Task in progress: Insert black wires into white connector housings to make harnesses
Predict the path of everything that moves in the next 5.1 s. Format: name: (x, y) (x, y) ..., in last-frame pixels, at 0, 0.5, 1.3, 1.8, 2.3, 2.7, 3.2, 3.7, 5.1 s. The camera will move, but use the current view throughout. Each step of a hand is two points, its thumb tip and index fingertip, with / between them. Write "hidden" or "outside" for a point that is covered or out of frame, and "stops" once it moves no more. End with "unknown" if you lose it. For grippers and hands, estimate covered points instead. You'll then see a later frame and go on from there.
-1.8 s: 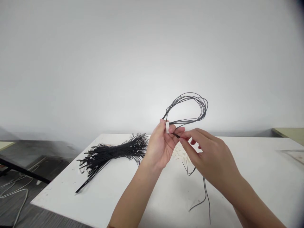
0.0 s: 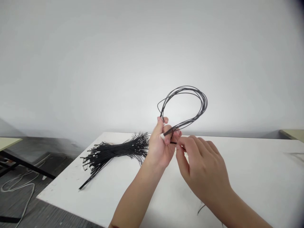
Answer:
black wire harness with white connectors: (184, 110) (188, 119) (197, 128) (198, 129) (198, 130) (200, 131) (200, 131) (202, 125) (179, 113)
left hand: (159, 117)/(167, 123) (164, 117)/(169, 125) (173, 117)/(176, 129) (172, 117)/(177, 130) (172, 118)/(177, 130) (173, 118)/(178, 131) (176, 118)/(180, 132) (181, 122)/(182, 135) (158, 119)/(165, 126)
right hand: (181, 146)/(180, 149) (251, 114)/(243, 113) (208, 142)/(208, 142) (212, 140)/(214, 144) (211, 134)/(213, 138) (211, 134)/(213, 139) (210, 135)/(211, 139) (195, 138)/(193, 140) (185, 142)/(183, 145)

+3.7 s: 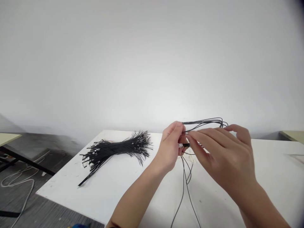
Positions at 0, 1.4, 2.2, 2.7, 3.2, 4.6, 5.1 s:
black wire harness with white connectors: (204, 125) (181, 112) (183, 115) (184, 117) (199, 125) (206, 122) (207, 123)
left hand: (183, 121)/(183, 135) (159, 117)/(166, 125) (162, 115)/(166, 125) (161, 114)/(166, 124) (175, 119)/(178, 132) (179, 122)/(185, 135) (180, 123)/(186, 137)
right hand: (196, 138)/(194, 139) (186, 141)/(184, 144) (193, 129)/(189, 126) unknown

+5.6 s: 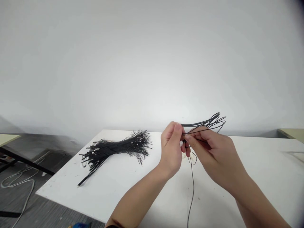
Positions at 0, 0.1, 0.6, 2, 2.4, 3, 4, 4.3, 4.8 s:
black wire harness with white connectors: (204, 124) (204, 124) (184, 111) (185, 116) (190, 122) (200, 122) (202, 122) (205, 123) (207, 123)
left hand: (180, 123)/(183, 137) (180, 122)/(183, 136) (157, 115)/(163, 121) (160, 112)/(165, 123) (167, 114)/(174, 126) (173, 117)/(180, 128) (176, 119)/(183, 131) (177, 120)/(184, 132) (177, 122)/(183, 133)
right hand: (189, 138)/(187, 144) (187, 137)/(185, 142) (202, 146)/(206, 145) unknown

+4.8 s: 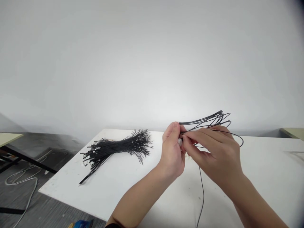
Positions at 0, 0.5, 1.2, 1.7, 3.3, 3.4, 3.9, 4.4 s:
black wire harness with white connectors: (208, 122) (186, 111) (175, 110) (188, 118) (199, 115) (199, 115) (203, 118) (207, 121)
left hand: (178, 121)/(183, 133) (157, 114)/(163, 120) (153, 113)/(158, 118) (167, 112)/(175, 120) (170, 118)/(180, 123) (170, 118)/(180, 123) (175, 117)/(183, 124) (181, 117)/(186, 128)

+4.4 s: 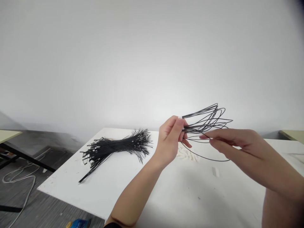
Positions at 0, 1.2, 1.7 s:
black wire harness with white connectors: (209, 122) (212, 124) (203, 146)
left hand: (183, 117)/(187, 128) (184, 119)/(187, 130) (197, 129)/(197, 137)
right hand: (212, 141)/(207, 141) (198, 136)/(196, 143) (206, 128)/(198, 121)

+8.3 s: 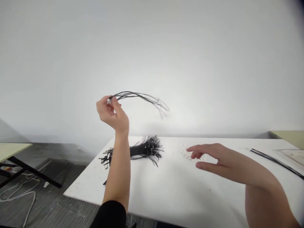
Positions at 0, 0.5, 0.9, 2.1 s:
black wire bundle with white connector: (139, 95) (197, 146) (199, 146) (202, 139)
left hand: (115, 100)/(115, 97) (177, 122)/(178, 121) (188, 126)/(189, 125) (171, 135)/(171, 133)
right hand: (200, 164)/(189, 151) (199, 136)/(197, 129) (192, 130)/(193, 135) (208, 141)/(206, 146)

